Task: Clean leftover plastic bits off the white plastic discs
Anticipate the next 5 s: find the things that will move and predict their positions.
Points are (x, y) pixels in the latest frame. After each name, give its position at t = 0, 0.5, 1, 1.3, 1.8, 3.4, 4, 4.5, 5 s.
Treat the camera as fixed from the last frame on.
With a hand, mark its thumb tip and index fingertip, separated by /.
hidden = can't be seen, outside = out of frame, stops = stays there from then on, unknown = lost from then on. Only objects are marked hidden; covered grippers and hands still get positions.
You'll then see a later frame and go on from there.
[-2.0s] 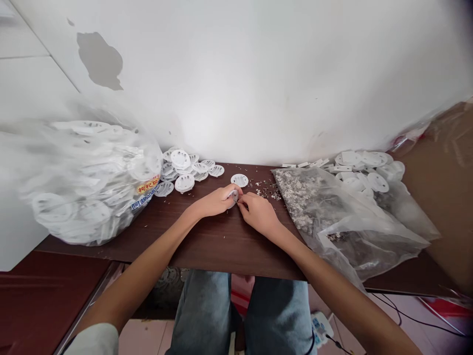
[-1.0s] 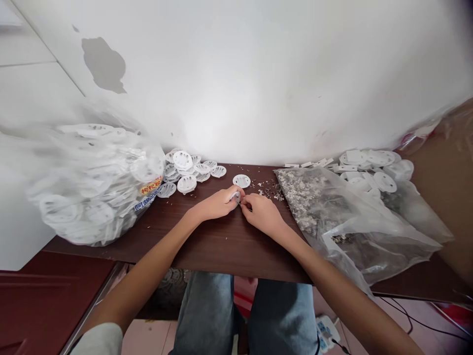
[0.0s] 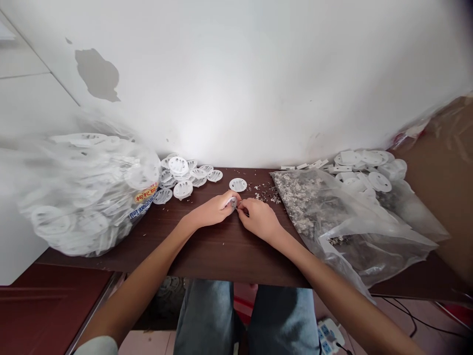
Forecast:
white plastic disc: (231, 202) (231, 202) (231, 202) (231, 204) (222, 190) (241, 195) (235, 195) stops
left hand: (234, 205)/(240, 203) (233, 204)/(239, 202) (233, 205)/(239, 202) (232, 204)/(239, 202) (228, 193)/(232, 185) (241, 200)/(244, 185) (240, 195)/(243, 189) (234, 199)/(239, 188) (237, 200)/(239, 188)
right hand: (242, 211)/(241, 214) (241, 210)/(239, 214) (240, 210)/(240, 214) (241, 211)/(240, 214) (254, 184)/(249, 197) (253, 194)/(250, 201) unknown

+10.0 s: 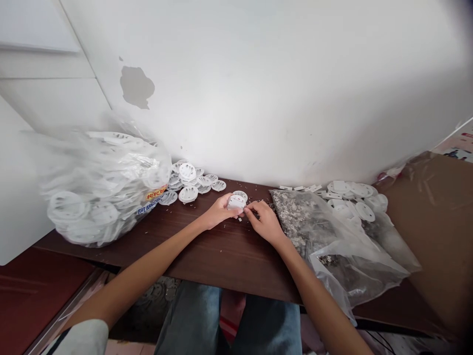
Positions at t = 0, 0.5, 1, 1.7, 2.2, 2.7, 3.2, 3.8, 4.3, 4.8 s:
white plastic disc: (236, 203) (235, 205) (234, 204) (247, 193) (236, 206) (234, 213) (183, 286) (104, 333) (119, 315) (138, 311)
left hand: (244, 211)/(242, 202) (243, 210)/(239, 206) (234, 206)/(242, 202) (240, 201)/(236, 193) (238, 198)/(241, 197) (239, 227)/(244, 200) (188, 300)/(187, 262) (118, 330)/(109, 321) (134, 312)/(115, 310) (150, 304)/(128, 316)
right hand: (246, 210)/(245, 215) (245, 212)/(244, 217) (252, 202)/(252, 209) (250, 202)/(252, 206) (244, 208)/(248, 209) (242, 212)/(244, 214) (245, 210)/(245, 212) (245, 210)/(245, 211) (243, 212)/(244, 212) (237, 219)/(239, 217)

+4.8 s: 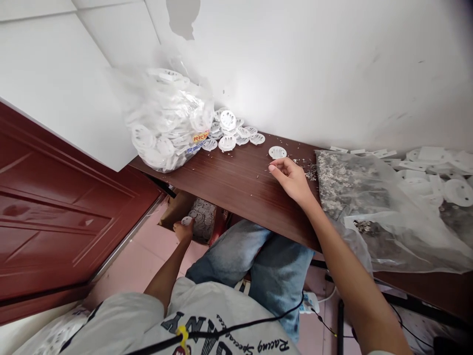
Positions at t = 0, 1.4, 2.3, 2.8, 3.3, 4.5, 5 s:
white plastic disc: (277, 153) (277, 153) (277, 153) (277, 153) (277, 153) (278, 147) (270, 140)
right hand: (270, 167)/(271, 167) (266, 172)/(269, 170) (264, 173)/(267, 172) (289, 156)/(291, 154) (311, 150)/(310, 149) (301, 160)/(300, 161) (304, 157)/(302, 158)

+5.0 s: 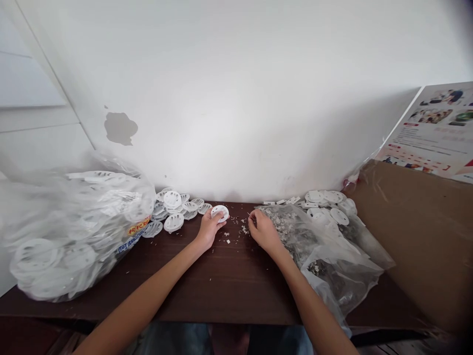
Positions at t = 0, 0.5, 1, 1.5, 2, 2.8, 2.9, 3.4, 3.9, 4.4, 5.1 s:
white plastic disc: (220, 213) (222, 214) (226, 223) (231, 228) (231, 229) (221, 220) (221, 220) (226, 218) (232, 222) (235, 227) (234, 229)
small purple-handled pick tool: hidden hidden (258, 235) (253, 232) (253, 232) (259, 215) (259, 215) (254, 224) (253, 220) (251, 222) (250, 223)
left hand: (224, 211)/(221, 210) (227, 211)/(224, 212) (230, 221)/(234, 217) (238, 226)/(239, 225) (236, 220)/(237, 227) (224, 212)/(228, 215) (223, 212)/(227, 214) (228, 226)/(227, 209) (237, 228)/(234, 216) (239, 231)/(237, 217) (240, 227)/(238, 220)
right hand: (251, 220)/(250, 221) (247, 224)/(246, 223) (245, 217)/(248, 218) (240, 221)/(242, 223) (240, 219)/(241, 221) (249, 211)/(251, 213) (249, 213)/(251, 212) (251, 228)/(251, 230) (242, 220)/(244, 219) (239, 221)/(242, 221) (238, 224)/(240, 223)

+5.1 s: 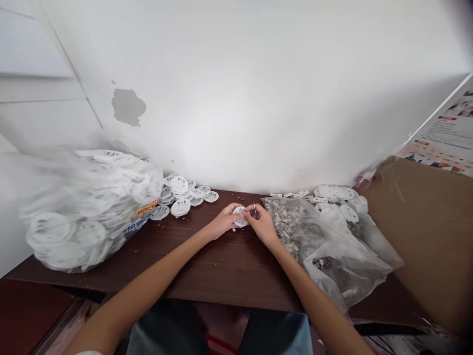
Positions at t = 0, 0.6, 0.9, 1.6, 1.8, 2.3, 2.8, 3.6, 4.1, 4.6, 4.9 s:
small purple-handled pick tool: (256, 213) (254, 213) (254, 216) (256, 225) (255, 225) (253, 227) (252, 228) (253, 228) (260, 221) (260, 215) (260, 212)
left hand: (246, 216)/(244, 209) (245, 210)/(242, 211) (244, 209)/(241, 210) (242, 207)/(244, 209) (244, 211)/(245, 210) (246, 211)/(245, 213) (246, 211)/(243, 212) (232, 196)/(236, 202) (238, 200)/(247, 210) (237, 201)/(248, 208) (241, 202)/(249, 212)
right hand: (244, 213)/(246, 212) (243, 214)/(247, 212) (244, 211)/(245, 212) (247, 209)/(250, 210) (246, 212)/(250, 210) (245, 213)/(248, 214) (245, 213)/(247, 213) (246, 211)/(249, 211) (250, 205)/(250, 205) (250, 207)/(249, 204) (250, 212)/(250, 211)

